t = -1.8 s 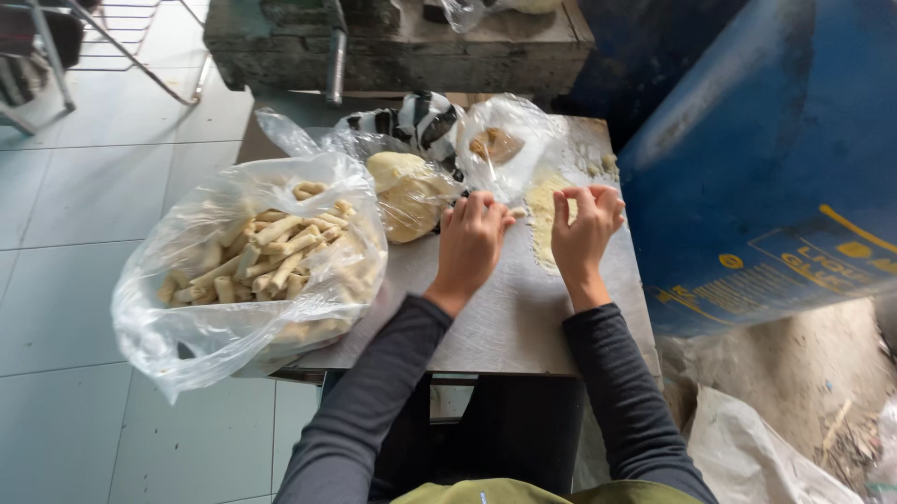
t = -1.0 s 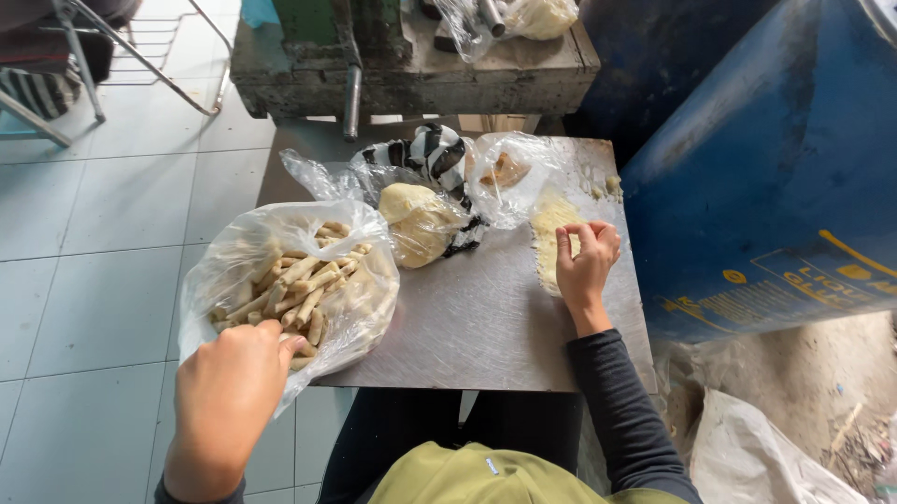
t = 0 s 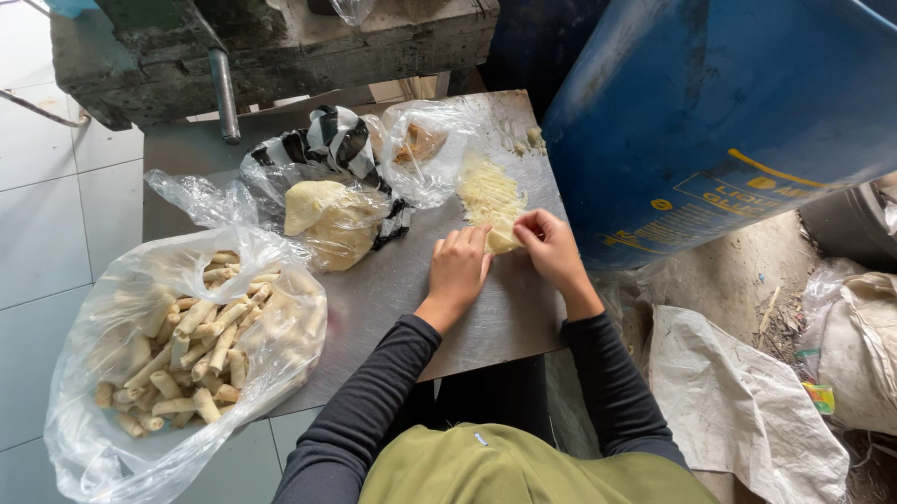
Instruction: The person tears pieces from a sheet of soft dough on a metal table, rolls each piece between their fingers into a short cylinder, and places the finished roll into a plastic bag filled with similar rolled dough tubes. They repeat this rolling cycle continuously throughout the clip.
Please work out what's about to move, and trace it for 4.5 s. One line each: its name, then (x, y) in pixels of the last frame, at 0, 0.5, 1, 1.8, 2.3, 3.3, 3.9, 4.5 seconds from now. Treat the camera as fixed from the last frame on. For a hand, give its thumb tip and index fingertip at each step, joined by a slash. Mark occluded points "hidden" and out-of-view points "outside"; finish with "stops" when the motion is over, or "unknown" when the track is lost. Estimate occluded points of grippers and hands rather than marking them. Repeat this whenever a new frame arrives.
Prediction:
thin dough wrapper piece: (505, 235) (442, 248) (451, 259) stops
small clear plastic spoon: hidden hidden (417, 156) (437, 156) (478, 258) (453, 171) (417, 173) (417, 173)
left hand: (491, 255)/(487, 229) (433, 238)/(441, 247) (437, 261)/(432, 255) (433, 263)/(429, 251) (433, 266)/(429, 254) (435, 259)/(437, 252) (449, 269)/(446, 255) (452, 270)/(447, 268)
right hand: (515, 226)/(515, 227) (458, 247)/(456, 242) (422, 176)/(430, 163) (453, 167)/(450, 162) (507, 272)/(499, 265) (477, 192)/(476, 187) (480, 250)/(480, 247) (473, 262)/(478, 256)

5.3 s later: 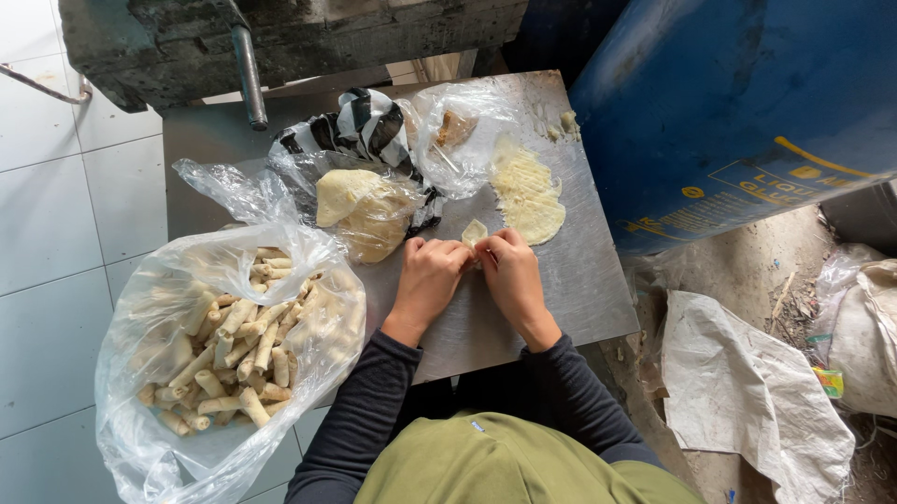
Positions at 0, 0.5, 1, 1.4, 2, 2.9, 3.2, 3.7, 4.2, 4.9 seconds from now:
thin dough wrapper piece: (474, 238) (467, 233) (471, 231) (468, 229) (468, 226) (468, 233) (398, 267) (224, 350) hidden hidden
thin dough wrapper piece: hidden hidden hidden hidden hidden hidden (521, 223) (522, 226) (527, 215) (479, 243)
small clear plastic spoon: (444, 157) (444, 157) (444, 157) (444, 157) (444, 157) (444, 157) (444, 157) (444, 157) (444, 157) (443, 136)
left hand: (470, 261)/(469, 258) (465, 237)/(459, 231) (468, 238)/(461, 237) (468, 246)/(462, 237) (465, 230)/(461, 226) (475, 236)/(463, 229) (321, 311)/(305, 316) (237, 356)/(214, 355) (506, 249)/(506, 230) (459, 236)/(451, 229)
right hand: (482, 250)/(480, 244) (471, 242)/(480, 236) (473, 241)/(480, 238) (472, 241)/(480, 234) (474, 233)/(479, 229) (558, 225)/(536, 218) (545, 223)/(540, 218) (534, 239)/(533, 229) (540, 197)/(539, 197) (443, 163)/(444, 146)

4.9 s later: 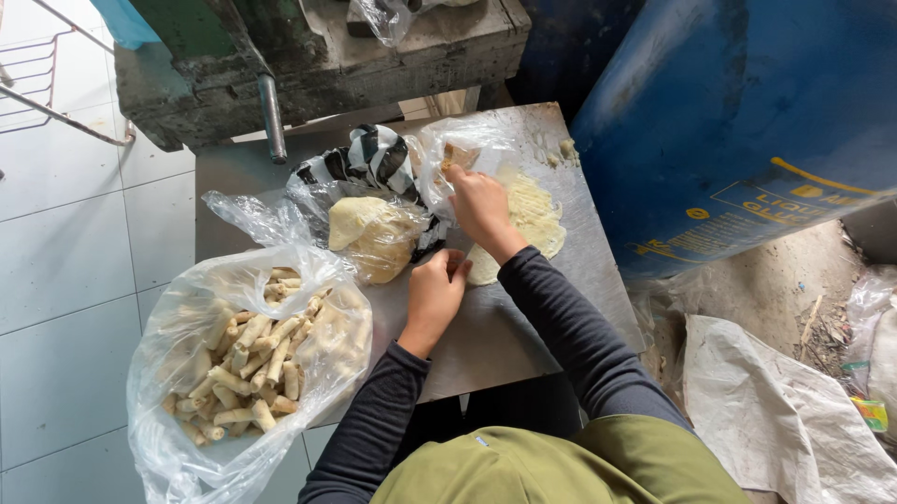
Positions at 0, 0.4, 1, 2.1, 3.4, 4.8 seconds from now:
small clear plastic spoon: (450, 167) (469, 163) (467, 170) (504, 273) (453, 185) (453, 185)
left hand: (468, 260)/(460, 254) (467, 270)/(460, 257) (468, 270)/(460, 259) (455, 268)/(451, 255) (476, 278)/(472, 262) (462, 258)/(466, 250)
right hand: (452, 191)/(452, 176) (480, 171)/(475, 160) (479, 176)/(474, 168) (545, 284)/(521, 272) (511, 275)/(515, 270) (479, 256)/(482, 249)

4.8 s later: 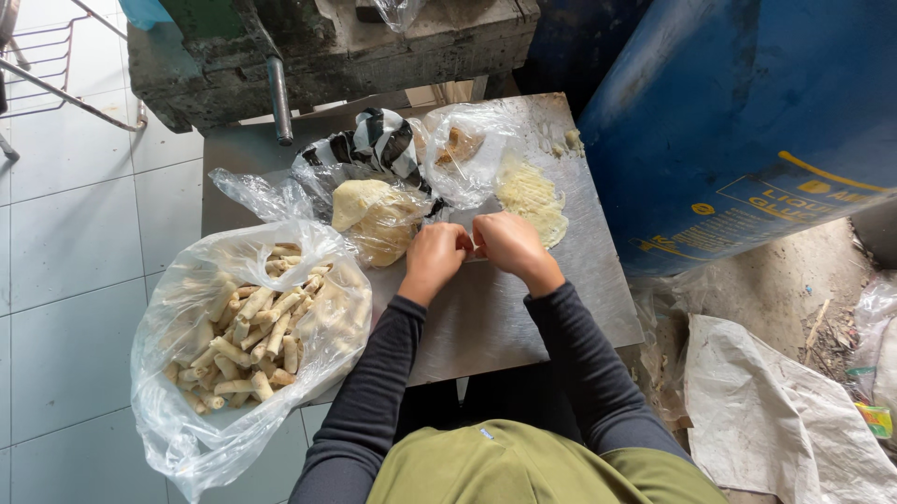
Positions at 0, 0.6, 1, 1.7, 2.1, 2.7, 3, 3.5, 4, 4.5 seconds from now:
thin dough wrapper piece: (474, 249) (476, 241) (474, 244) (476, 241) (477, 239) (426, 287) (241, 331) hidden hidden hidden
thin dough wrapper piece: hidden hidden hidden hidden hidden hidden hidden (530, 242) (527, 229) (549, 190)
left hand: (466, 248)/(469, 240) (474, 248)/(466, 248) (475, 251)/(468, 248) (473, 245)/(467, 246) (469, 227)/(454, 218) (427, 293)/(414, 293) (247, 333)/(229, 354) (490, 279)/(496, 263) (522, 231)/(515, 220) (509, 242)/(522, 222)
right hand: (482, 247)/(485, 240) (481, 251)/(487, 249) (480, 255)/(484, 249) (483, 245)/(486, 242) (477, 230)/(490, 216) (558, 238)/(562, 231) (567, 237)/(571, 231) (552, 235)/(547, 231) (534, 233)/(537, 227) (552, 175)/(549, 174)

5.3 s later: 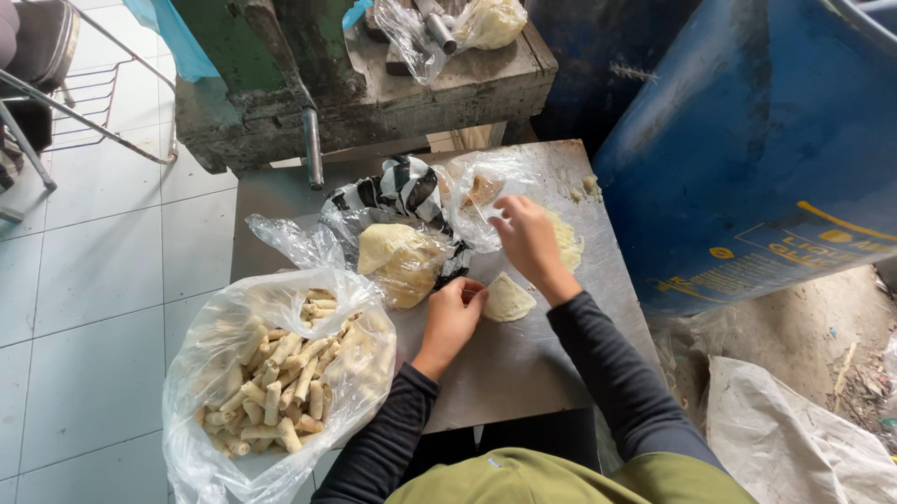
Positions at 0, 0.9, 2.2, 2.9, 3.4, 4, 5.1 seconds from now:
small clear plastic spoon: (481, 211) (486, 199) (526, 306) (516, 208) (484, 213) stops
left hand: (486, 289)/(482, 289) (486, 299)/(480, 290) (477, 297)/(473, 282) (481, 296)/(484, 284) (495, 306)/(494, 289) (500, 303)/(498, 288) (503, 284)/(495, 273)
right hand: (491, 219)/(496, 205) (497, 208)/(494, 203) (562, 315)/(543, 304) (529, 219)/(531, 217) (532, 308)/(540, 306) (512, 314)/(507, 301) (502, 289)/(508, 283)

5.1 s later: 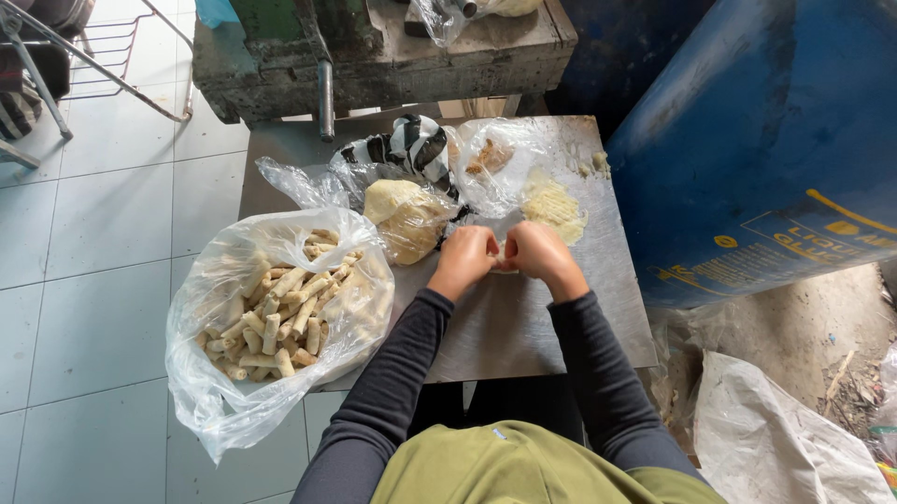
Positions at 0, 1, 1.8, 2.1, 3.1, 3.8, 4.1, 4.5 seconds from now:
thin dough wrapper piece: (502, 259) (505, 251) (504, 273) (508, 259) (275, 325) stops
thin dough wrapper piece: hidden hidden hidden hidden (544, 237) (531, 239) (527, 246) (540, 246)
left hand: (505, 259)/(498, 248) (501, 250)/(496, 250) (497, 267)/(485, 260) (507, 228)/(494, 228) (528, 253)/(530, 232) (522, 248)/(517, 243) (509, 246)/(519, 241) (519, 250)/(520, 254)
right hand: (503, 265)/(511, 259) (509, 257)/(513, 253) (509, 269)/(521, 262) (512, 217)/(527, 214) (564, 241)/(565, 229) (533, 249)/(535, 246) (532, 265)/(529, 255) (555, 263)/(550, 261)

